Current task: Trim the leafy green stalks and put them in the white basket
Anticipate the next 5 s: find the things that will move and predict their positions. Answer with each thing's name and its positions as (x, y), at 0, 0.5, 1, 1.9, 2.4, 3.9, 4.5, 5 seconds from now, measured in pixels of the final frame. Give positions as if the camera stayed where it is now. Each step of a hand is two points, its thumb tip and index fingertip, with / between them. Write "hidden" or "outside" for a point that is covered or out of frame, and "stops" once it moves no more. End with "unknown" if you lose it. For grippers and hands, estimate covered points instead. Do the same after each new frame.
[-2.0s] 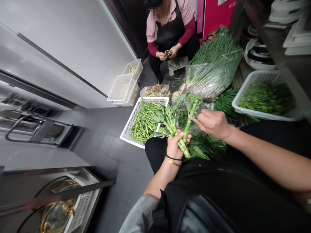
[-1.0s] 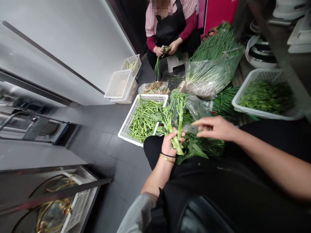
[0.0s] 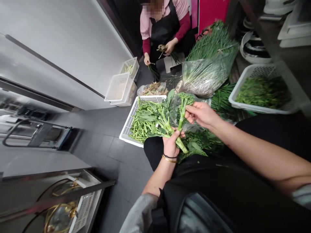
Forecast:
bunch of green stalks: (173, 124) (176, 126) (179, 125) (177, 127) (161, 118) (180, 125) (182, 122) (165, 119)
left hand: (181, 132)/(176, 130) (182, 133)/(180, 131) (183, 132)/(186, 134) (181, 133)/(187, 137) (168, 125)/(168, 125) (180, 135)/(185, 136) (187, 130)/(193, 135) (169, 125)/(173, 127)

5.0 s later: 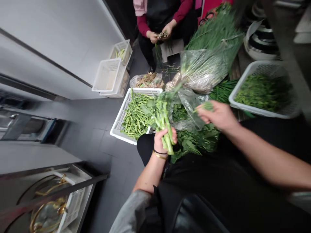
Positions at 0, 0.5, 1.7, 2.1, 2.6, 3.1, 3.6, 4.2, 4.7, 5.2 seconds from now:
bunch of green stalks: (162, 119) (138, 113) (167, 124) (175, 128) (179, 130) (182, 132) (182, 132) (170, 133) (178, 131) (166, 129)
left hand: (167, 127)/(171, 129) (147, 121)/(147, 120) (172, 131)/(170, 127) (179, 134)/(175, 130) (184, 138)/(180, 134) (185, 137)/(186, 136) (184, 141)/(187, 140) (178, 134)/(180, 132) (183, 137)/(186, 135) (172, 131)/(172, 129)
right hand: (204, 109)/(204, 108) (191, 114)/(190, 111) (200, 145)/(202, 139) (179, 120)/(183, 127) (184, 116)/(188, 122) (191, 125)/(195, 130) (184, 120)/(189, 123) (186, 136)/(193, 137) (183, 120)/(189, 126) (197, 146)/(197, 139)

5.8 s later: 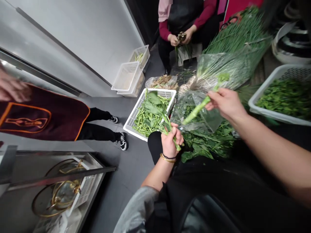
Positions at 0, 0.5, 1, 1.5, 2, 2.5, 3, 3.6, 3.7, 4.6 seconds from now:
bunch of green stalks: (164, 120) (181, 120) (186, 122) (193, 129) (187, 128) (192, 133) (193, 130) (149, 112) (133, 105) (203, 121)
left hand: (177, 128)/(178, 126) (186, 125)/(189, 124) (192, 127)/(192, 124) (191, 131)/(198, 133) (190, 128)/(186, 128) (192, 130)/(197, 134) (195, 131)/(191, 131) (158, 111)/(158, 114) (149, 107)/(148, 106) unknown
right hand: (202, 93)/(203, 96) (187, 122)/(192, 125) (193, 120)/(195, 121) (197, 118)/(198, 124) (212, 146)/(211, 141) (199, 129)/(197, 128) (196, 128)/(202, 132) (210, 134)/(211, 135) (210, 138)/(209, 130) (200, 121)/(206, 130)

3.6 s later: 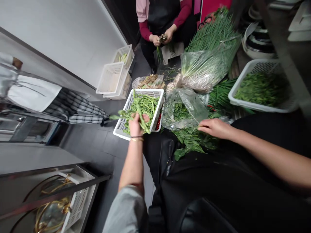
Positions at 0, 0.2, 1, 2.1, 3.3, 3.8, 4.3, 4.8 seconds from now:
bunch of green stalks: (137, 115) (119, 110) (190, 120) (189, 122) (185, 133) hidden hidden hidden
clear plastic bag of greens: (186, 109) (186, 109) (186, 109) (186, 109) (186, 109) (186, 109) (182, 103) (179, 99)
left hand: (146, 114)/(147, 116) (136, 110)/(136, 109) unknown
right hand: (198, 131)/(199, 131) (199, 134)/(198, 126) (187, 119)/(194, 127) (189, 125)/(189, 129) (190, 137)/(194, 140) (218, 103)/(221, 97) (197, 97)/(202, 94) (178, 102)/(178, 102)

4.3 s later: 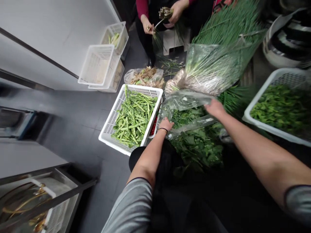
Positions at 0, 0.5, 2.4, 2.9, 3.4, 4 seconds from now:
clear plastic bag of greens: (187, 115) (182, 110) (190, 114) stops
bunch of leafy green stalks: hidden hidden (192, 109) (187, 107) (184, 108) (182, 106)
left hand: (174, 123)/(168, 118) (161, 109)/(162, 111) (187, 128)/(175, 103) (188, 120)/(174, 102) (181, 115)/(175, 104) (178, 119)/(169, 108)
right hand: (203, 106)/(208, 103) (178, 107)/(178, 106) (199, 101)/(200, 93) (187, 106)/(192, 101) (191, 107)/(185, 101) (181, 117)/(185, 118)

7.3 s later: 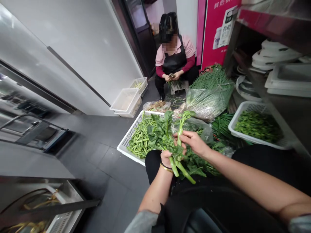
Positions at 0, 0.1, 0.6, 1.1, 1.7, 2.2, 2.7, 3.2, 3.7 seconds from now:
bunch of leafy green stalks: (168, 144) (168, 144) (167, 144) (170, 150) (176, 146) (197, 158) (153, 137) (170, 132) (178, 136)
single leafy green stalk: (181, 128) (182, 128) (178, 127) (184, 134) (187, 132) (191, 137) hidden hidden hidden
left hand: (172, 152)/(178, 148) (168, 155)/(175, 149) (182, 148)/(182, 152) (181, 160)/(180, 159) (183, 164)/(184, 157) (189, 162)/(187, 158) (164, 145)/(163, 144) (174, 140)/(173, 143) (186, 141)/(185, 141)
right hand: (179, 134)/(175, 135) (182, 128)/(179, 133) (187, 139)/(189, 144) (199, 160)/(196, 157) (187, 140)/(191, 139) (194, 130)/(198, 139) (197, 147)/(203, 154) (186, 140)/(184, 134) (188, 134)/(193, 136)

